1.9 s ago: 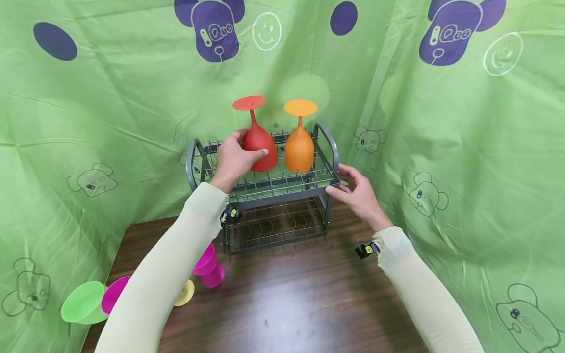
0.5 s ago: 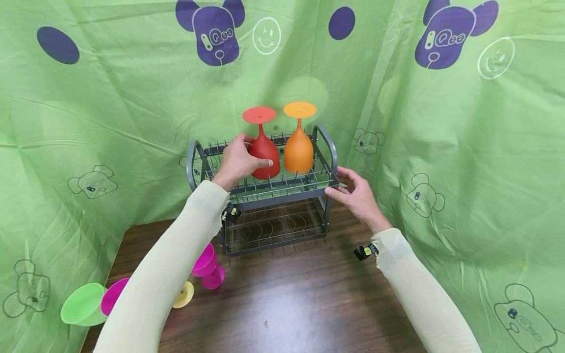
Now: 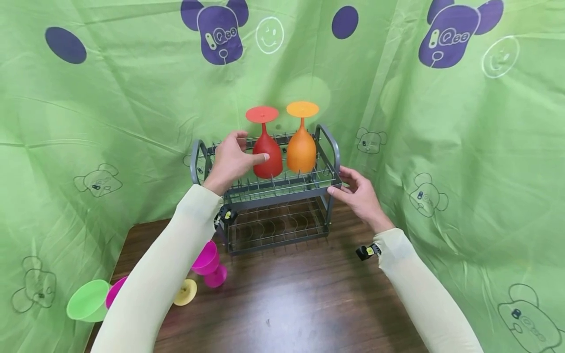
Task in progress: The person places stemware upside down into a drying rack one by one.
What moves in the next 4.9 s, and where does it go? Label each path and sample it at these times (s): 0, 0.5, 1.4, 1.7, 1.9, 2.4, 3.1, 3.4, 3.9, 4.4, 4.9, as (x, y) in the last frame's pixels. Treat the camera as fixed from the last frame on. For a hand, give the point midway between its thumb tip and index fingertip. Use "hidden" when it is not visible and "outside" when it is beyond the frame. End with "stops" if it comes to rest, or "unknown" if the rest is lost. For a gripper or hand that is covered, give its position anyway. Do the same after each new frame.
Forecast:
magenta plastic wine glass: (116, 294) (116, 294) (116, 294) (116, 294) (116, 294) (116, 294) (116, 294) (116, 294) (116, 294) (128, 295) (125, 299)
left hand: (255, 143) (239, 146) (198, 211) (182, 234) (170, 252) (141, 284) (103, 315) (106, 317) (118, 308) (124, 302) (122, 307)
right hand: (334, 177) (333, 177) (333, 177) (333, 177) (333, 178) (339, 185) (334, 211) (318, 227) (300, 250) (289, 259) (278, 263)

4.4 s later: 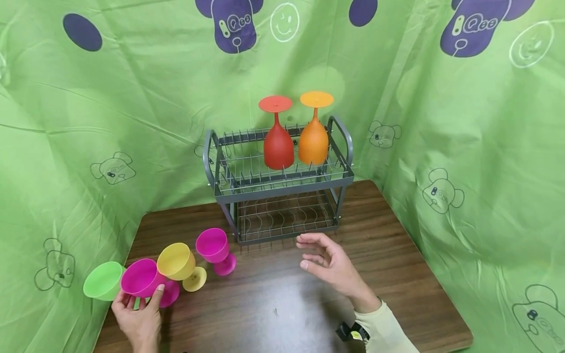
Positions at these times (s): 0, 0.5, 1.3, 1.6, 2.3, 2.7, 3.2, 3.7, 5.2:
magenta plastic wine glass: (146, 281) (143, 286) (150, 279) (182, 266) (214, 255) (237, 255) (261, 258) (261, 259) (266, 239)
left hand: (139, 288) (136, 293) (137, 286) (164, 273) (211, 260) (239, 258) (265, 263) (267, 263) (249, 247)
right hand: (300, 253) (289, 256) (290, 250) (289, 248) (286, 246) (283, 248) (282, 250) (278, 256) (291, 241)

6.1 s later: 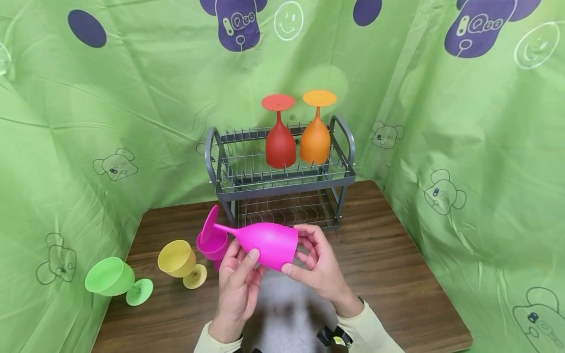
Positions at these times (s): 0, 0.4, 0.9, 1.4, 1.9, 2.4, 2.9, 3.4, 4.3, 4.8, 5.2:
magenta plastic wine glass: (261, 243) (258, 237) (234, 212) (218, 173) (219, 148) (225, 135) (237, 136) (244, 140) (244, 146) stops
left hand: (252, 241) (247, 236) (223, 208) (210, 166) (209, 137) (218, 122) (230, 125) (238, 131) (238, 140) (237, 137) (232, 134)
right hand: (288, 247) (294, 242) (318, 216) (346, 183) (350, 170) (349, 164) stops

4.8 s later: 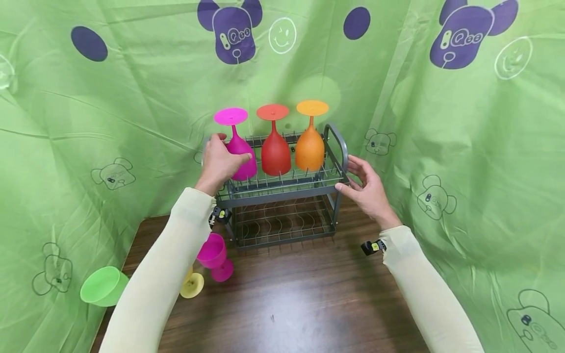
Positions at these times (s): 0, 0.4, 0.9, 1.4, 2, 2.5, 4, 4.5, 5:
yellow plastic wine glass: (190, 277) (190, 277) (190, 277) (190, 277) (190, 277) (190, 277) (180, 270) (179, 276) (182, 276)
left hand: (234, 145) (229, 142) (197, 166) (169, 220) (147, 269) (154, 282) (165, 281) (161, 284) (168, 285)
right hand: (342, 171) (342, 170) (343, 170) (344, 171) (344, 171) (343, 171) (344, 172) (345, 172) (349, 180)

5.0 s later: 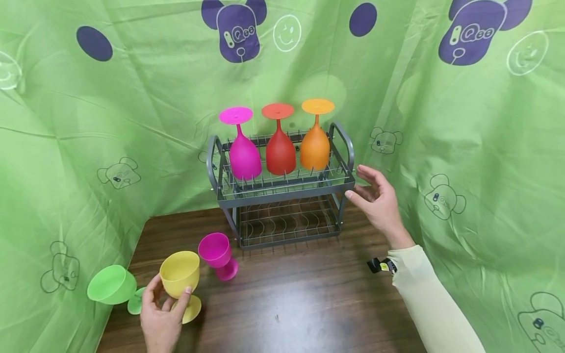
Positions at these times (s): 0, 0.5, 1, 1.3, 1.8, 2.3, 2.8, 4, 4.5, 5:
yellow plastic wine glass: (181, 278) (200, 285) (223, 286) (241, 286) (252, 282) (256, 284) (258, 284) (271, 265) (274, 259) (267, 265)
left hand: (172, 284) (194, 287) (221, 288) (240, 289) (256, 283) (264, 285) (264, 284) (239, 277) (255, 272) (253, 265)
right hand: (354, 180) (345, 200) (319, 223) (300, 241) (282, 264) (274, 273) (275, 279) (295, 262) (300, 258) (293, 267)

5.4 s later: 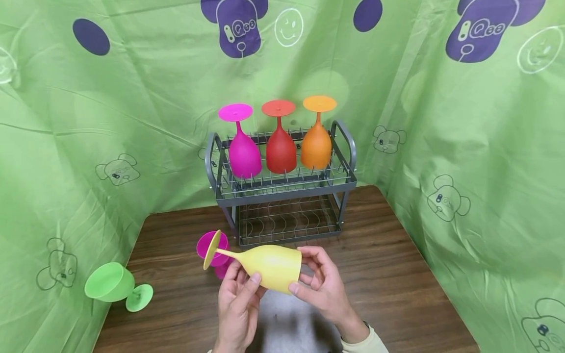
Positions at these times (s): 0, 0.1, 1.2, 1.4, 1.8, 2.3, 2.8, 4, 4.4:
yellow plastic wine glass: (267, 267) (267, 267) (263, 252) (264, 245) (273, 240) (286, 238) (292, 228) (310, 210) (316, 212)
left hand: (252, 265) (253, 265) (254, 253) (257, 246) (270, 239) (285, 238) (292, 228) (309, 208) (316, 208)
right hand: (293, 270) (293, 270) (338, 219) (346, 208) (359, 186) (354, 175) (351, 173) stops

